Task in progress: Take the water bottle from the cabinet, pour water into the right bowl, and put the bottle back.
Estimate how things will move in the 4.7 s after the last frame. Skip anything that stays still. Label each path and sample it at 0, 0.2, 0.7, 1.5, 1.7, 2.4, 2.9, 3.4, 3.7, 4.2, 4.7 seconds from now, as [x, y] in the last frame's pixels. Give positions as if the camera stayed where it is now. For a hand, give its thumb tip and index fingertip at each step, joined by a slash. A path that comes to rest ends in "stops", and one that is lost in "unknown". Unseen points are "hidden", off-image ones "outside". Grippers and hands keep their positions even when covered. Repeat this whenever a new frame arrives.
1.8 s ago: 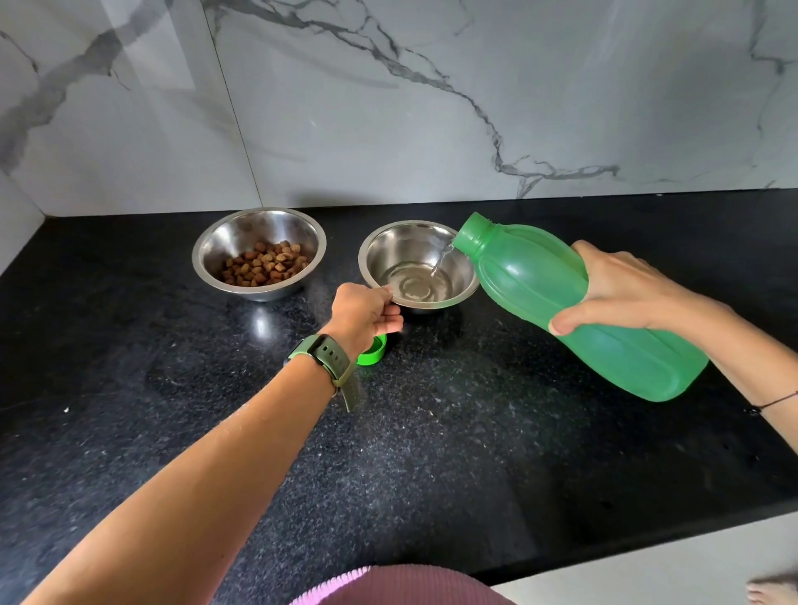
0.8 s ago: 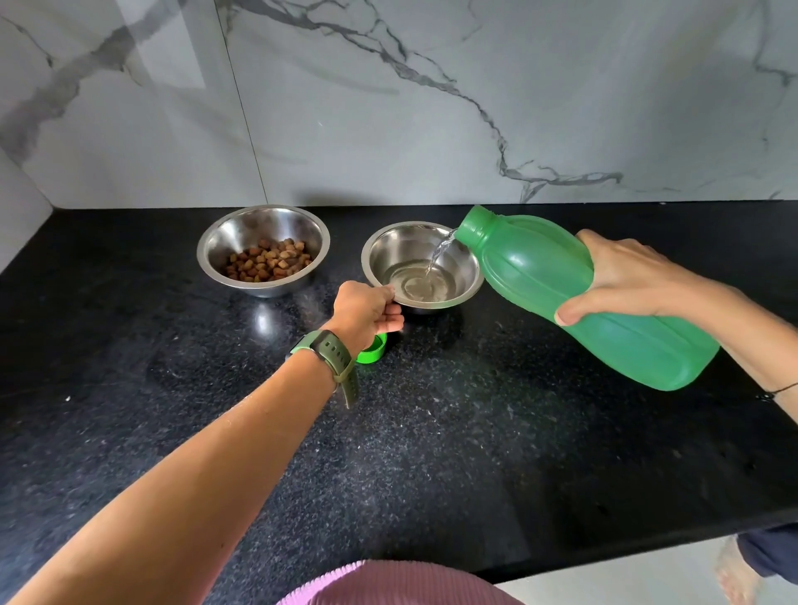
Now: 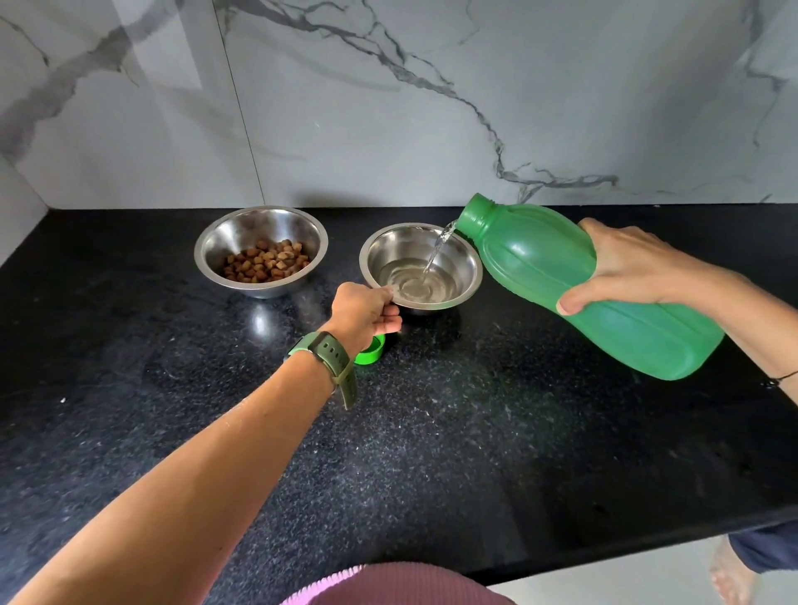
green plastic water bottle: [590, 288] [589, 289] [591, 290] [597, 287] [595, 288] [586, 284] [561, 276] [495, 279] [486, 283] [491, 296] [493, 299]
green bottle cap: [369, 352] [369, 352] [369, 352] [369, 352] [369, 352] [369, 352] [369, 352] [369, 352] [369, 352] [414, 285] [516, 132]
left hand: [391, 290]/[393, 299] [392, 289]/[392, 299] [391, 290]/[391, 300] [391, 291]/[391, 299] [391, 290]/[391, 300] [391, 290]/[390, 301] [388, 289]/[386, 305] [393, 308]/[380, 296] [390, 328]/[366, 292] [397, 345]/[403, 320] [548, 151]/[501, 59]
right hand: [557, 315]/[574, 260] [556, 317]/[572, 262] [558, 316]/[573, 263] [563, 313]/[579, 258] [561, 313]/[578, 259] [550, 308]/[566, 253] [524, 301]/[550, 239] [455, 308]/[515, 260] [442, 311]/[507, 270] [443, 334]/[509, 287] [447, 334]/[507, 291]

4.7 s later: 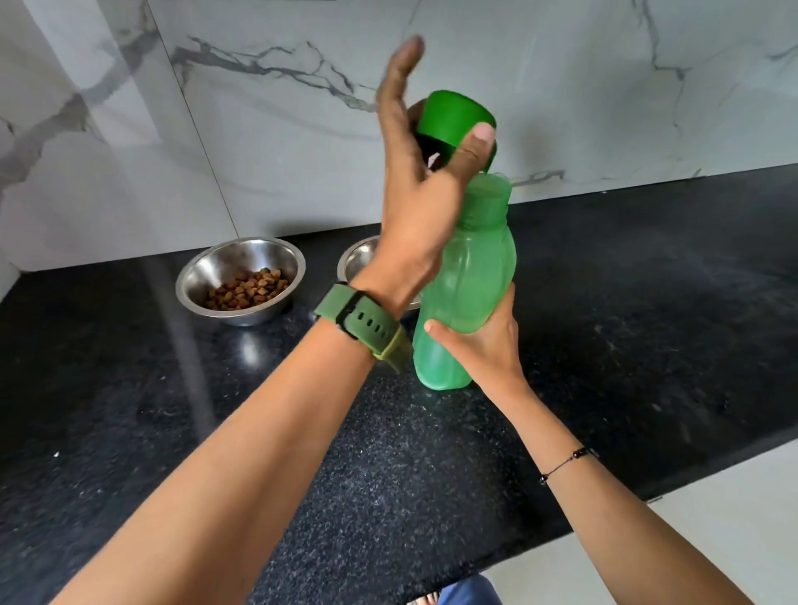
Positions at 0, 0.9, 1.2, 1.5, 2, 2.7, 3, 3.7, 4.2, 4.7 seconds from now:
green plastic water bottle: [466, 287] [468, 291] [465, 289] [469, 299] [468, 296] [470, 297] [467, 291] [468, 295] [467, 285] outside
green bottle cap: [455, 127] [483, 191] [482, 194] [481, 194] [482, 195] [485, 197] [485, 196] [482, 197] [484, 193] outside
left hand: [485, 140]/[432, 70] [504, 216]/[489, 167] [464, 170]/[481, 167] [518, 210]/[477, 157] [514, 199]/[477, 164] [531, 216]/[487, 172] [478, 203]/[463, 177] [510, 223]/[480, 177] [506, 269]/[462, 204] outside
right hand: [429, 326]/[478, 278] [425, 325]/[480, 276] [423, 323]/[480, 276] [424, 326]/[477, 277] [426, 323]/[481, 274] [424, 327]/[480, 277] [424, 326]/[478, 278] [425, 325]/[479, 277] [429, 319]/[479, 271] [532, 94]/[579, 20]

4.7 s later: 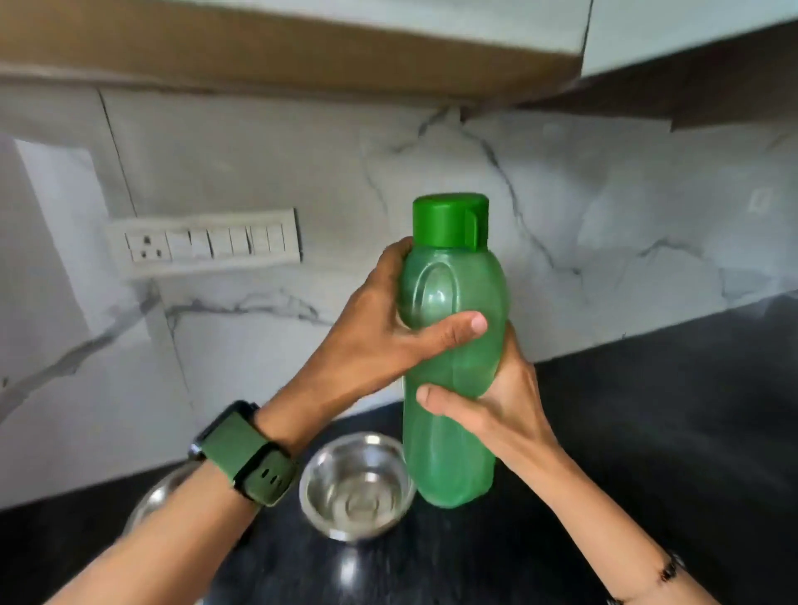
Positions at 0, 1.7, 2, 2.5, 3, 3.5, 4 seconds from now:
green plastic water bottle: [453, 364] outside outside stops
green bottle cap: [450, 221] outside stops
left hand: [492, 323]/[443, 242] outside [398, 9]/[393, 5] outside unknown
right hand: [423, 393]/[456, 320] [404, 15]/outside [429, 7]/outside outside unknown

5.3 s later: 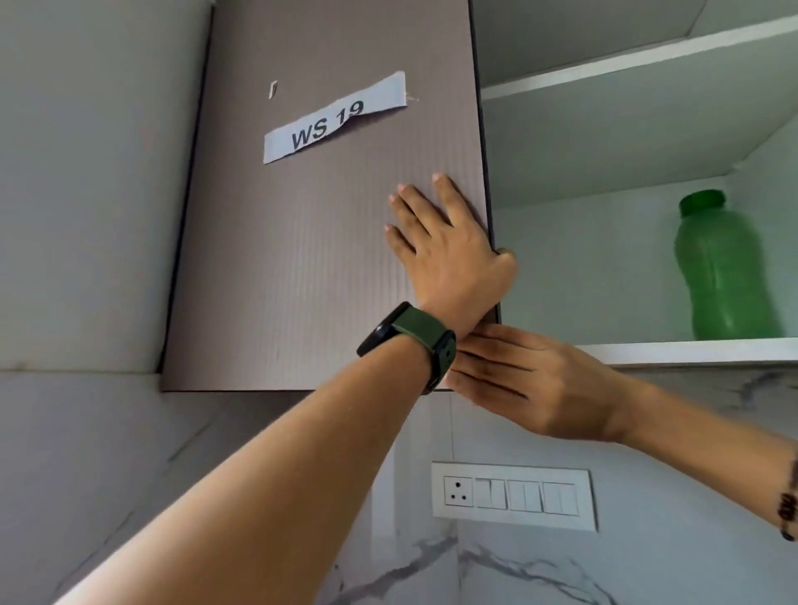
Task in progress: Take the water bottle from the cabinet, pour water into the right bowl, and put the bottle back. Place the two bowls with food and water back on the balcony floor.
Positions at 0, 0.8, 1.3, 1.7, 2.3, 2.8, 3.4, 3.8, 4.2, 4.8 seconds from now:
cabinet door with WS 19 label: [334, 200] [344, 223] [347, 226] [347, 226] [347, 226] [347, 226] [347, 226] [347, 226] [347, 226] hidden
cabinet door with instruction sheet: outside outside outside outside outside outside [777, 123] [743, 185] [747, 233] hidden
left hand: [496, 251]/[432, 174] [519, 274]/[466, 223] unknown
right hand: [465, 365]/[449, 352] [520, 375]/[507, 376] unknown

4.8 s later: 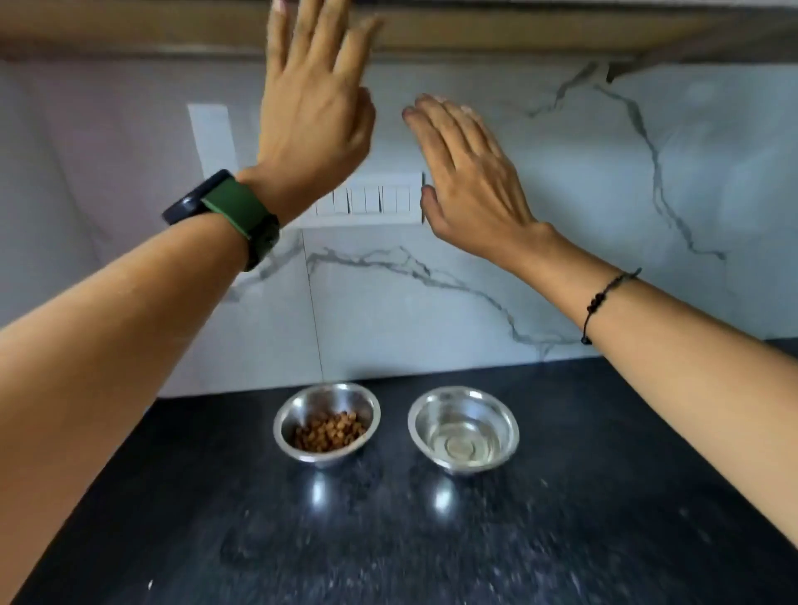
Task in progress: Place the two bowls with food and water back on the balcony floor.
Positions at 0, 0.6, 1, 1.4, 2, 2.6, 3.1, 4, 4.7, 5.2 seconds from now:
steel bowl of pet food: [327, 423] [327, 423] [335, 420] [340, 422] outside hidden hidden hidden hidden hidden
steel water bowl: [463, 429] [463, 429] [463, 426] [460, 425] [320, 501] outside hidden hidden hidden hidden
left hand: [359, 86]/[365, 11] [330, 397]/[312, 378] [319, 446]/[290, 459] [323, 461]/[303, 451] outside unknown
right hand: [434, 186]/[416, 116] [488, 389]/[503, 355] [495, 436]/[513, 418] [485, 455]/[489, 422] [365, 514]/[353, 482] outside unknown

